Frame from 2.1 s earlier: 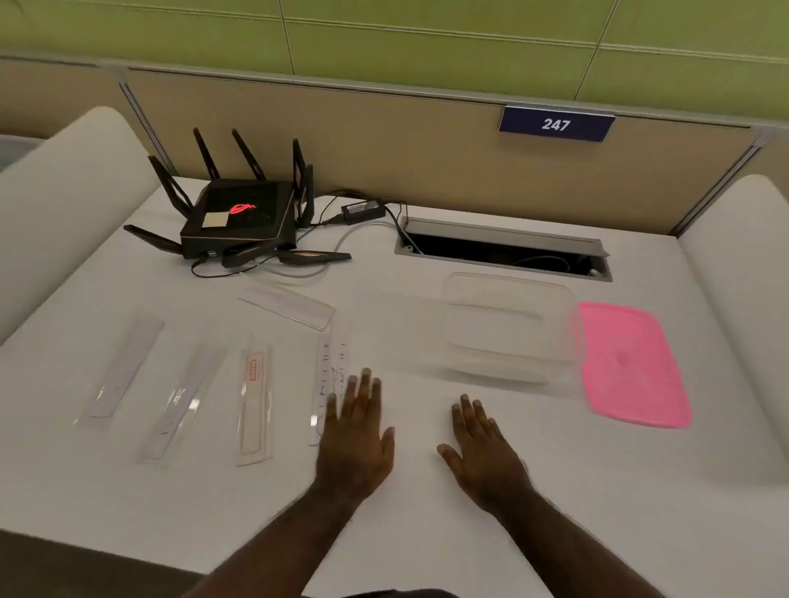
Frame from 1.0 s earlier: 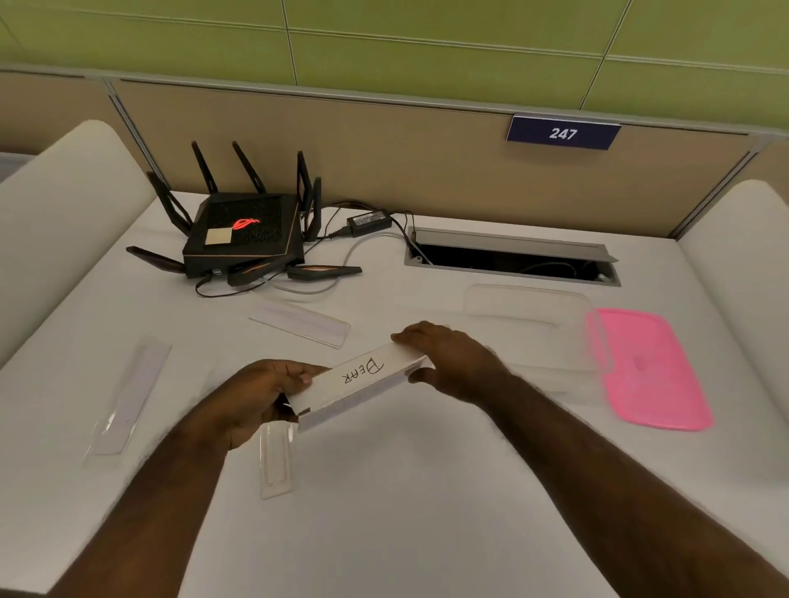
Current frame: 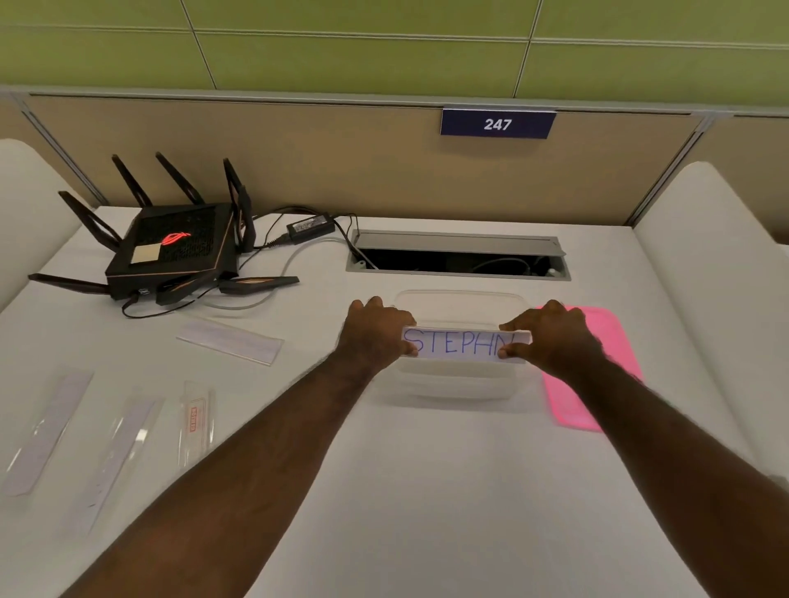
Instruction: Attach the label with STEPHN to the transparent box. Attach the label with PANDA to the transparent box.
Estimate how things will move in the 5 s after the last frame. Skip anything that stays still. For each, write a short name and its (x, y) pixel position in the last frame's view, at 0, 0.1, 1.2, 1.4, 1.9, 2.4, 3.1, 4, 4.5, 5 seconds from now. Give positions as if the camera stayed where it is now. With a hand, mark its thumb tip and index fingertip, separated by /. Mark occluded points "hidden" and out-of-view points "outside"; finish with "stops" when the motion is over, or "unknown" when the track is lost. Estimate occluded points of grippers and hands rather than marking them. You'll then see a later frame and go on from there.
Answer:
STEPHN label: (465, 344) (464, 349) (445, 366) stops
PANDA label: (195, 428) (195, 428) (195, 428) (195, 428) (180, 440) (205, 422) (400, 302) (456, 336) stops
left hand: (418, 345)/(410, 320) (419, 350)/(410, 324) (376, 313)/(377, 300) (289, 342)/(281, 321) (184, 480)/(180, 474) (157, 429)/(179, 419) (350, 313)/(349, 282) (406, 348)/(400, 335) (415, 325)/(415, 320) (264, 324)/(251, 309)
right hand: (498, 353)/(507, 326) (495, 357)/(503, 330) (453, 300)/(451, 291) (389, 297)/(379, 286) (230, 472)/(200, 430) (267, 392)/(227, 350) (440, 307)/(441, 277) (492, 335)/(501, 326) (476, 318)/(482, 307) (356, 294)/(350, 281)

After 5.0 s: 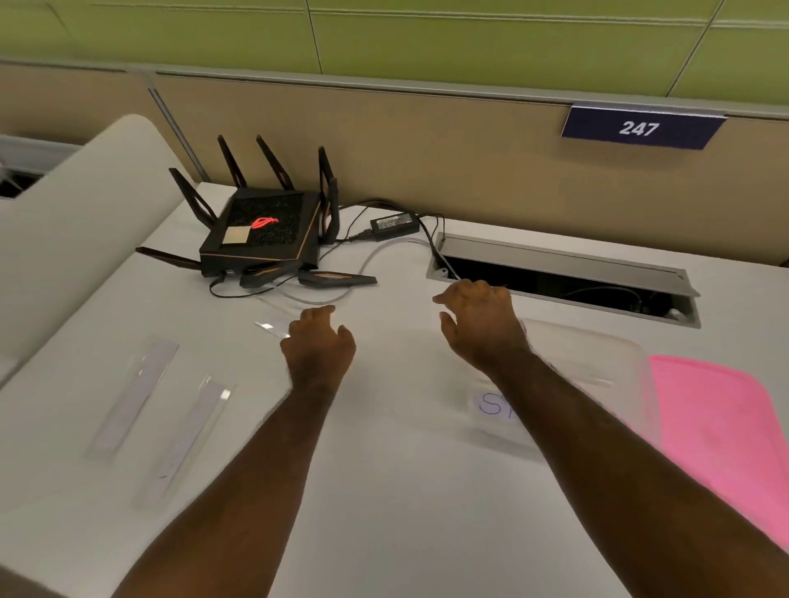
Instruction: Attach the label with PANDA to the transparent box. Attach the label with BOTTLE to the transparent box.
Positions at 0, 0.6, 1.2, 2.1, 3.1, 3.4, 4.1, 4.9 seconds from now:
BOTTLE label: (276, 325) (289, 327) (320, 366) (530, 347) (557, 385) (541, 379) stops
LABRADOR label: (186, 441) (186, 441) (186, 441) (186, 441) (186, 441) (186, 441) (186, 441) (216, 411)
left hand: (341, 329)/(330, 311) (313, 333)/(319, 339) (296, 379)/(310, 372) (464, 338)/(467, 314) (484, 392)/(485, 379) (493, 362)/(506, 339) (251, 441)/(215, 403) (184, 449)/(201, 430)
right hand: (445, 314)/(438, 297) (345, 365)/(331, 334) (375, 381)/(324, 345) (576, 361)/(575, 329) (598, 399)/(611, 384) (578, 361)/(584, 341) (322, 397)/(321, 352) (269, 418)/(238, 374)

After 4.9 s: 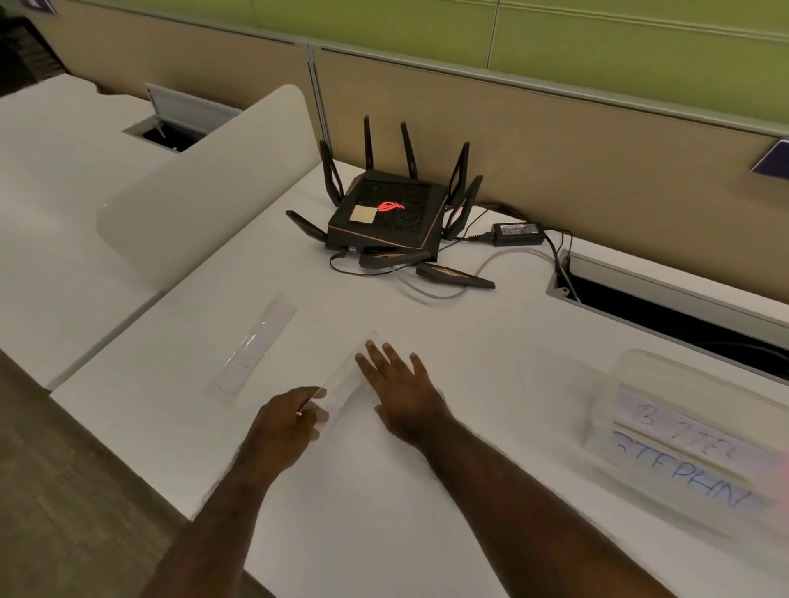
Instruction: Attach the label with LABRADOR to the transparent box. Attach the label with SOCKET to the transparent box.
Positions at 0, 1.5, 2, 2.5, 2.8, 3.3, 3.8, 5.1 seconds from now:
LABRADOR label: (345, 382) (705, 436) (690, 437) (678, 429) stops
SOCKET label: (254, 346) (254, 346) (254, 346) (254, 346) (254, 346) (254, 346) (252, 346) (590, 377)
left hand: (309, 410)/(324, 396) (669, 410)/(665, 378) (631, 423)/(627, 402) (569, 383)/(564, 347) (474, 382)/(456, 337) (332, 385)/(294, 353) (236, 395)/(216, 372) (512, 373)/(506, 326)
right hand: (382, 399)/(363, 350) (776, 463)/(784, 432) (753, 458)/(770, 442) (698, 399)/(710, 357) (571, 361)/(578, 317) (378, 368)/(383, 321) (271, 389)/(265, 345) (621, 387)/(615, 345)

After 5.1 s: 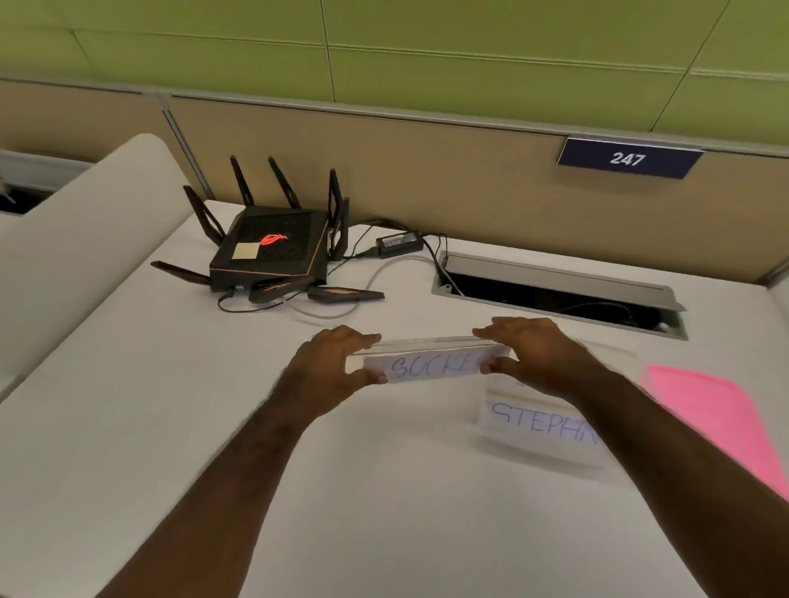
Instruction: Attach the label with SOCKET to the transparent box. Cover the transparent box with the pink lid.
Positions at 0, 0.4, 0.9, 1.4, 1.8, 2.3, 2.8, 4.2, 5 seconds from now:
SOCKET label: (429, 361) (582, 382) (630, 412) (719, 429) (719, 429) (719, 429) (719, 429) hidden hidden
pink lid: (715, 425) (715, 425) (715, 425) (715, 425) (715, 425) (726, 450) (767, 403) (560, 384) (557, 385)
left hand: (384, 373)/(376, 332) (510, 377)/(497, 344) (525, 404)/(507, 380) (575, 386)/(552, 373) (690, 471)/(692, 464) (682, 530)/(689, 529) (707, 405)/(705, 405) (526, 369)/(500, 332) (526, 374)/(496, 334)
right hand: (479, 363)/(473, 327) (600, 392)/(598, 361) (621, 424)/(621, 396) (653, 389)/(653, 378) (764, 488)/outside outside outside (632, 363)/(641, 363) (628, 349)/(631, 362)

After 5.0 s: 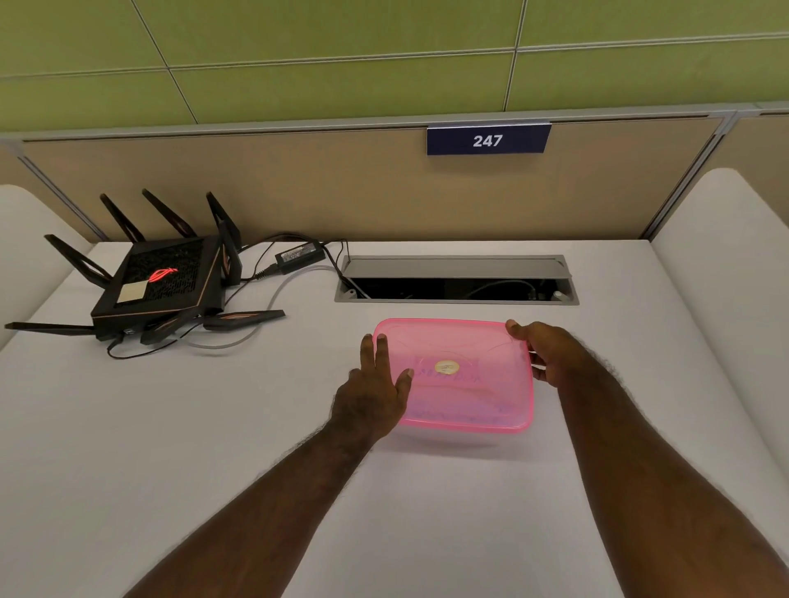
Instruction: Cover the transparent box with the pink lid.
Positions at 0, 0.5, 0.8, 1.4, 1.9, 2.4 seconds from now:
pink lid: (451, 374) (452, 374) (452, 374) (446, 376) (421, 401) (330, 522)
transparent plastic box: (451, 387) (451, 387) (451, 387) (447, 393) (422, 420) (333, 539)
left hand: (408, 371)/(379, 336) (410, 370)/(381, 334) (408, 370)/(379, 336) (371, 387)/(369, 409) (351, 409)/(350, 434) (261, 542)/(253, 569)
right hand: (507, 327)/(515, 339) (507, 333)/(517, 345) (511, 337)/(513, 349) (515, 410)/(521, 416) (503, 429)/(509, 437) (443, 563)/(454, 556)

